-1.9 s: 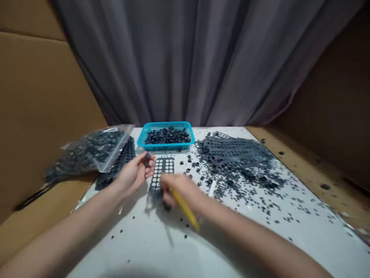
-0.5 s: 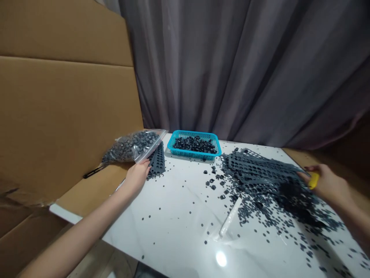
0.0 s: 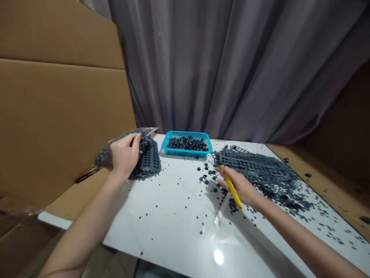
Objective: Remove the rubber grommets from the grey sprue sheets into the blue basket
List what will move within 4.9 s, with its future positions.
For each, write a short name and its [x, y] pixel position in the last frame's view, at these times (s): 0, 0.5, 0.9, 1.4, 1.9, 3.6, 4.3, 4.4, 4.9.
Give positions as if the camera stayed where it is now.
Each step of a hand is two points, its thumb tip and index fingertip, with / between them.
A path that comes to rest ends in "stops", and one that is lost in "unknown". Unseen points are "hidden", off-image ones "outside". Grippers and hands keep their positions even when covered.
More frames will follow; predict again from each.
yellow craft knife: [232, 188] [202, 175] [265, 183] [205, 189] [213, 197] [240, 237] [218, 232] [223, 230] [219, 233]
grey sprue sheet with grommets: [145, 151] [181, 149] [227, 179] [188, 198] [191, 190] [180, 200] [181, 195] [182, 200] [179, 201]
clear zip bag of grommets: [120, 150] [123, 158] [125, 156] [133, 141] [136, 146] stops
left hand: [140, 135]/[142, 135] [179, 125]/[185, 129] [153, 185]/[154, 172] [139, 119]/[138, 120] [181, 184]/[191, 190] [179, 180]/[174, 162] [192, 238]/[193, 235] [193, 241]/[196, 240] [192, 244]/[197, 238]
right hand: [217, 180]/[223, 178] [202, 162]/[186, 178] [225, 168]/[220, 165] [190, 179]/[201, 174] [199, 180]/[209, 179] [217, 220]/[211, 216] [205, 235]/[206, 241] [206, 233]/[206, 240] [200, 238]/[202, 244]

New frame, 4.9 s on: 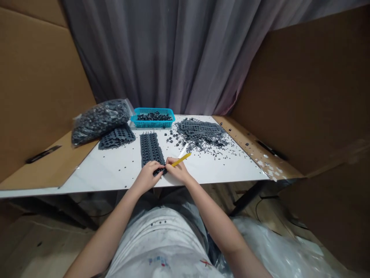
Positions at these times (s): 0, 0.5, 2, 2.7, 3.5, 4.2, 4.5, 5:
yellow craft knife: [179, 161] [182, 161] [182, 160] [181, 158] [181, 159] [180, 156] stops
left hand: [162, 172]/[166, 169] [162, 172]/[166, 168] [155, 158]/[155, 158] [160, 160]/[162, 159] [161, 161]/[162, 164] [156, 151]/[158, 154] [155, 149]/[161, 154] [159, 158]/[163, 159]
right hand: [167, 167]/[169, 170] [169, 167]/[171, 166] [169, 167]/[170, 166] [168, 166]/[170, 164] [168, 166]/[170, 164] [167, 163]/[169, 161] stops

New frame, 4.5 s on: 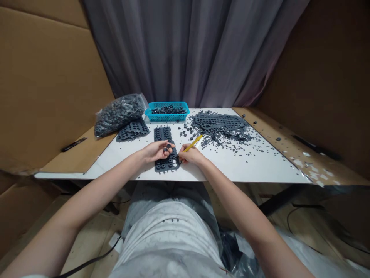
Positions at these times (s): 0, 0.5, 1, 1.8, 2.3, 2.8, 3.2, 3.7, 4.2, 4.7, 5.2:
left hand: [168, 141]/[173, 146] [171, 150]/[176, 152] [175, 157]/[175, 159] [167, 145]/[170, 145] [168, 141]/[170, 145] [176, 156]/[177, 155] [174, 154]/[173, 158] [166, 138]/[169, 138] [171, 148]/[173, 148] [173, 151]/[174, 154] [165, 138]/[166, 138]
right hand: [179, 156]/[182, 153] [180, 156]/[182, 153] [180, 156]/[182, 154] [181, 152]/[183, 151] [178, 153]/[181, 150] [179, 153]/[181, 151] [179, 153]/[182, 151] [179, 152]/[181, 150] [177, 150]/[179, 148] [177, 151]/[179, 148] [178, 147]/[181, 145]

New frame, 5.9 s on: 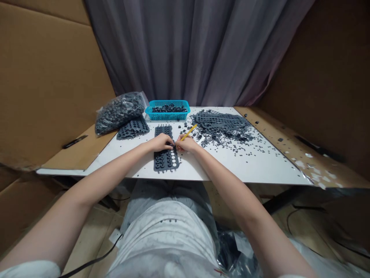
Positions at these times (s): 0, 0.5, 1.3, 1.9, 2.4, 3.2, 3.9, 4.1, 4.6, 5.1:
yellow craft knife: [187, 134] [187, 135] [190, 134] [188, 132] [187, 136] [188, 140] [189, 143] stops
handful of black rubber grommets: hidden hidden hidden [165, 139] [166, 127] hidden hidden hidden hidden hidden
left hand: [172, 149]/[174, 147] [173, 149]/[174, 150] [166, 137]/[166, 136] [166, 133]/[170, 137] [164, 124]/[171, 123] [155, 96]/[166, 96] [170, 107]/[169, 106] [169, 104]/[169, 105] [169, 96]/[173, 99] [178, 110]/[179, 111]

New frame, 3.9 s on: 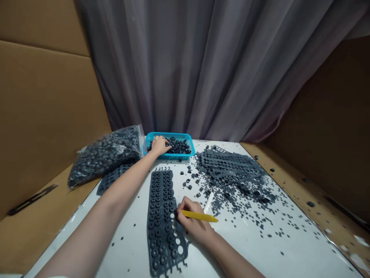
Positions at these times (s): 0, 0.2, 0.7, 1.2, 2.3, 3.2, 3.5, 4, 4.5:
yellow craft knife: [197, 215] [198, 214] [199, 216] [198, 216] [198, 206] [197, 204] [196, 204] [202, 206] [217, 245]
left hand: [171, 146]/[170, 145] [170, 142]/[171, 144] [172, 143]/[176, 143] [183, 163]/[184, 161] [172, 214]/[172, 207] [170, 209]/[169, 214] [171, 205]/[171, 210] [159, 187]/[162, 186] [158, 191]/[164, 196]
right hand: [180, 211]/[182, 213] [180, 210]/[182, 212] [180, 209]/[182, 213] [180, 209]/[182, 213] [181, 209]/[183, 210] [181, 208]/[182, 209] [180, 209]/[182, 209] [181, 207]/[183, 208] [181, 232]/[179, 232]

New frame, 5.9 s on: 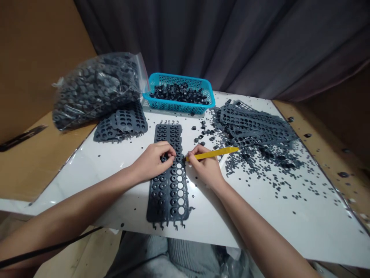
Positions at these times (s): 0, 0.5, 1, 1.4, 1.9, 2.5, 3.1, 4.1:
yellow craft knife: [212, 154] [213, 154] [211, 155] [212, 151] [209, 145] stops
a few black rubber grommets: hidden hidden hidden hidden [171, 130] [170, 138] [174, 144] hidden
left hand: [173, 157]/[176, 158] [180, 159]/[178, 162] [176, 145]/[176, 148] [178, 141]/[179, 145] [172, 127]/[180, 130] [172, 132]/[183, 132] [176, 137]/[191, 140] [179, 152]/[183, 149]

